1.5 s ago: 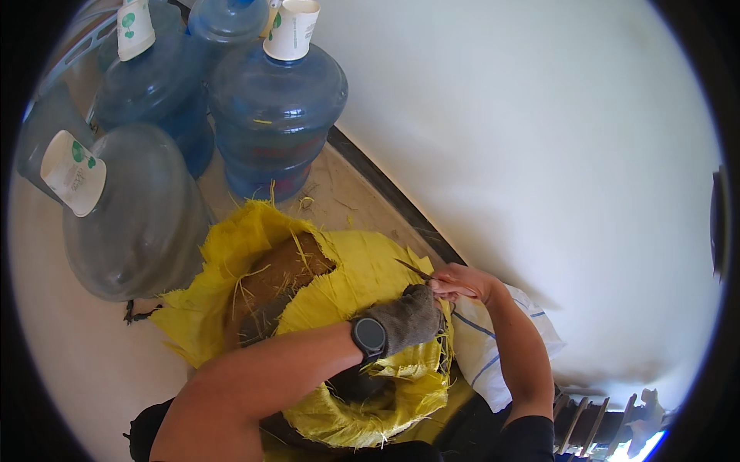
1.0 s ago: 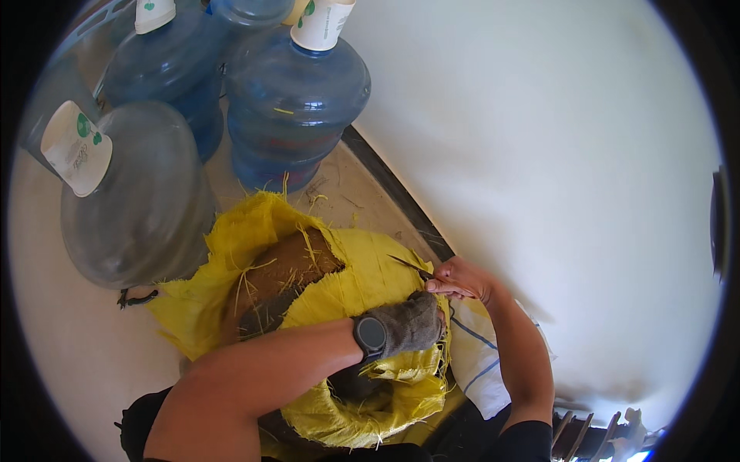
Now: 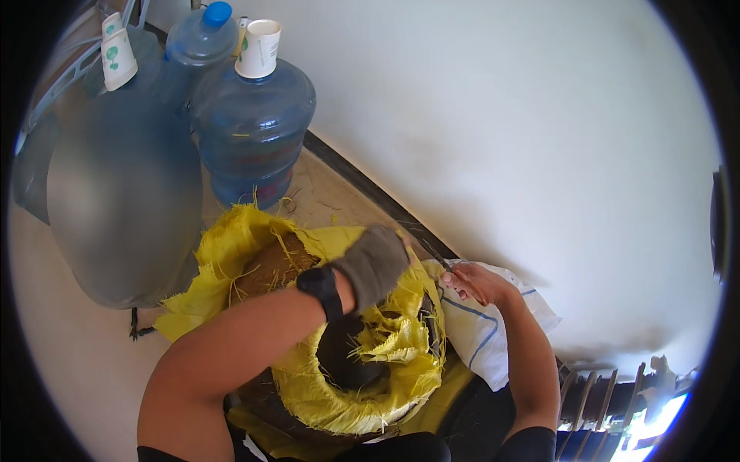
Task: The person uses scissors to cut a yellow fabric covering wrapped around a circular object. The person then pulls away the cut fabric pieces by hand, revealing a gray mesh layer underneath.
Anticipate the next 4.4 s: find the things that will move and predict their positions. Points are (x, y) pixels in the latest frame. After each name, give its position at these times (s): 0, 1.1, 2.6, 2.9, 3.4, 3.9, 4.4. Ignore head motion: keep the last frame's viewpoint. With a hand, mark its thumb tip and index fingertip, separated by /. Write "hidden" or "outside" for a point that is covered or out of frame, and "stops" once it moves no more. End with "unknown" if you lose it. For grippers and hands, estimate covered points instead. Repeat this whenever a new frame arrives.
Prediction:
orange-handled scissors: (449, 269) (420, 279) (400, 252) (433, 257) (408, 264) (392, 257) (424, 256)
yellow woven fabric covering: (387, 318) (342, 272) (344, 280) (348, 277) (347, 282) (348, 283) (343, 277)
left hand: (396, 268)/(398, 256) (379, 310)/(380, 306) (394, 320)/(398, 306) (409, 310)/(414, 289) (403, 313)/(401, 306) (411, 314)/(411, 306) (409, 313)/(412, 303)
right hand: (444, 271)/(457, 288) (411, 284)/(430, 298) (401, 267)/(430, 262) (431, 270)/(449, 280) (405, 282)/(429, 275) (388, 277)/(409, 264) (419, 273)/(443, 271)

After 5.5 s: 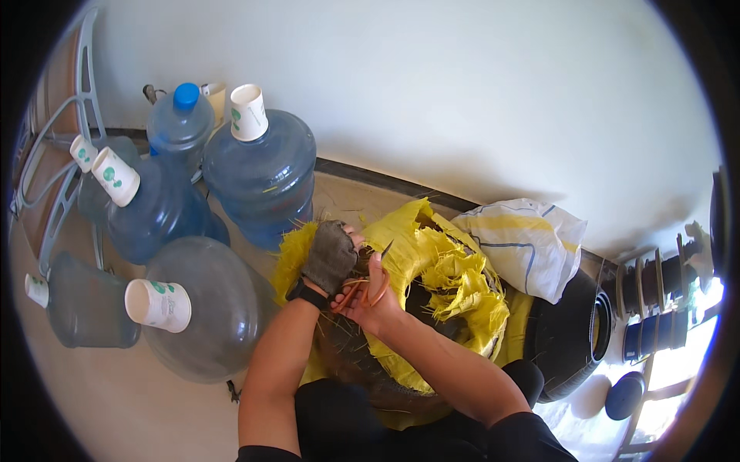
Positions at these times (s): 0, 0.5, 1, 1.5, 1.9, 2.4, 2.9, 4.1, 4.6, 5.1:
orange-handled scissors: (370, 277) (370, 261) (375, 269) (376, 260) (374, 255) (378, 252) (382, 250) (514, 280) (529, 298) (542, 313)
yellow woven fabric covering: (428, 256) (433, 261) (433, 258) (438, 261) (437, 261) (439, 263) (442, 264) (431, 265) (447, 291) (410, 351)
left hand: (357, 244)/(355, 244) (345, 247)/(348, 244) (370, 245)/(371, 229) (368, 239)/(366, 238) (364, 241)/(363, 240) (362, 237)/(360, 234) (357, 233)/(361, 228) (381, 218)/(361, 192) (448, 279)/(445, 259) (408, 312)/(402, 300)
right hand: (382, 250)/(348, 282) (382, 235)/(354, 261) (398, 241)/(370, 264) (394, 236)/(357, 258) (396, 229)/(361, 253) (398, 227)/(366, 250) (405, 224)/(373, 238) (523, 272)/(497, 299) (530, 302)/(505, 323) (542, 319)/(513, 334)

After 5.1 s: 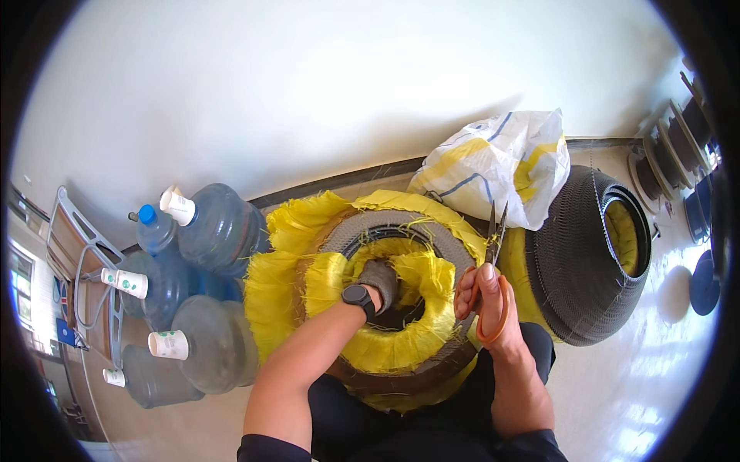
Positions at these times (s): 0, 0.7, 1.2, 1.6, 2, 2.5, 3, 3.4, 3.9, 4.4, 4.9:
orange-handled scissors: (491, 256) (519, 257) (532, 261) (539, 269) (526, 266) (532, 267) (541, 268) (536, 267) (525, 268) (533, 270) (533, 268)
yellow woven fabric covering: (410, 329) (437, 317) (395, 335) (414, 332) (386, 300) (391, 291) (403, 279) (386, 285) (397, 295) (357, 283) (352, 308)
left hand: (391, 292)/(386, 282) (422, 276)/(445, 251) (391, 301)/(391, 300) (408, 317)/(421, 300) (444, 353)/(449, 340) (440, 346)/(452, 330) (437, 345)/(441, 327) (394, 352)/(398, 337) (383, 309)/(384, 307) (378, 318)/(377, 316) (322, 308)/(298, 312)
right hand: (485, 266)/(465, 293) (517, 266)/(491, 290) (526, 272)/(498, 286) (532, 277)/(508, 290) (516, 274)/(498, 293) (521, 272)/(503, 291) (532, 273)/(513, 291) (521, 276)/(508, 294) (510, 274)/(502, 293) (513, 278)/(506, 297) (521, 274)/(506, 294)

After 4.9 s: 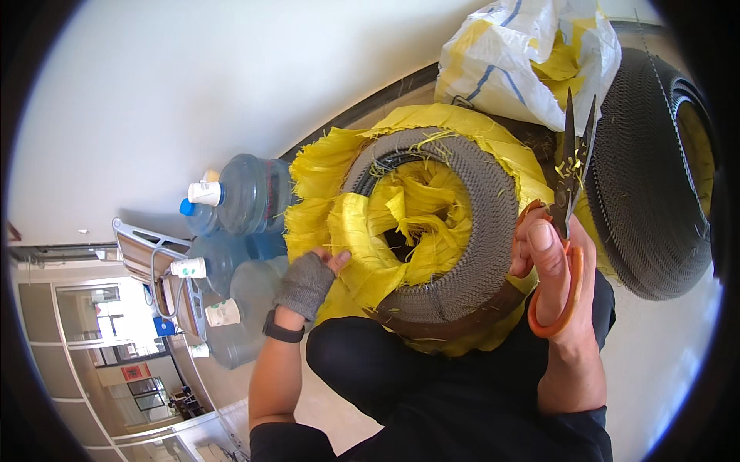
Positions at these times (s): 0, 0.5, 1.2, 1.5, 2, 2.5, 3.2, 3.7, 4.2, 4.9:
orange-handled scissors: (563, 208) (533, 207) (551, 204) (568, 199) (544, 203) (523, 203) (494, 210) (415, 230) (346, 232) (352, 223)
yellow woven fabric covering: (382, 248) (367, 245) (398, 207) (404, 229) (393, 232) (423, 215) (359, 241) stops
left hand: (347, 254)/(329, 260) (347, 246)/(347, 255) (407, 242)/(411, 232) (384, 212)/(378, 204) (365, 201)/(363, 198) (428, 228)/(431, 218) (337, 197)/(340, 189) (347, 208)/(346, 199) (342, 198)/(346, 197) (345, 208)/(345, 209)
right hand: (535, 222)/(527, 244) (504, 216)/(506, 238) (526, 223)/(518, 241) (541, 220)/(536, 242) (516, 218)/(514, 238) (494, 224)/(495, 239) (468, 227)/(485, 243) (389, 247)/(415, 268) (335, 213)/(356, 262) (331, 198)/(360, 235)

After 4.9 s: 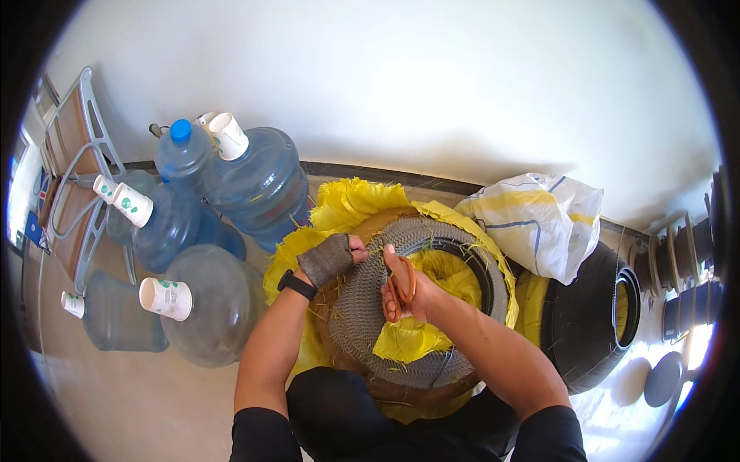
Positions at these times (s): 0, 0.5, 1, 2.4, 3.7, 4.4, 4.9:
orange-handled scissors: (393, 277) (465, 259) (518, 283) (598, 303) hidden hidden (491, 383)
yellow woven fabric covering: (439, 289) (439, 289) (449, 302) (445, 295) (430, 301) stops
left hand: (366, 257)/(360, 257) (371, 289)/(341, 287) (408, 309)/(401, 317) (442, 318)/(438, 307) (452, 437)/(451, 426) (428, 453)/(433, 436) outside
right hand: (389, 246)/(389, 291) (455, 258)/(467, 288) (508, 288)/(494, 317) (571, 319)/(574, 318) (481, 382)/(484, 384) (473, 397)/(465, 390) (434, 430)/(423, 420)

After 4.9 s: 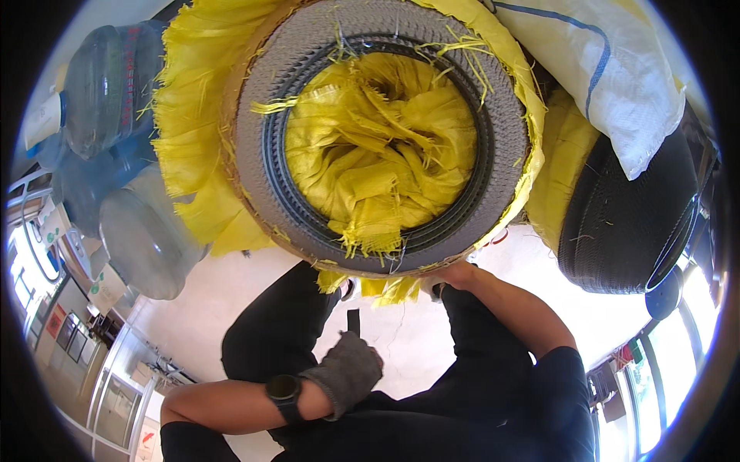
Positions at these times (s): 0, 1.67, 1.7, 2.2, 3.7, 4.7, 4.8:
cut yellow fabric strips: (391, 289) (416, 302) (418, 305) (410, 348) (317, 289) (326, 318) (328, 339)
left hand: (366, 371)/(363, 364) (439, 316)/(436, 306) (440, 318)/(437, 308) (428, 372)/(428, 365) (277, 205)/(265, 181) (291, 299)/(291, 295) (303, 327)/(302, 319)
right hand: (424, 276)/(413, 261) (422, 318)/(416, 321) (422, 321)/(416, 324) (413, 390)/(411, 381) (308, 258)/(311, 243) (312, 322)/(319, 319) (319, 342)/(321, 336)

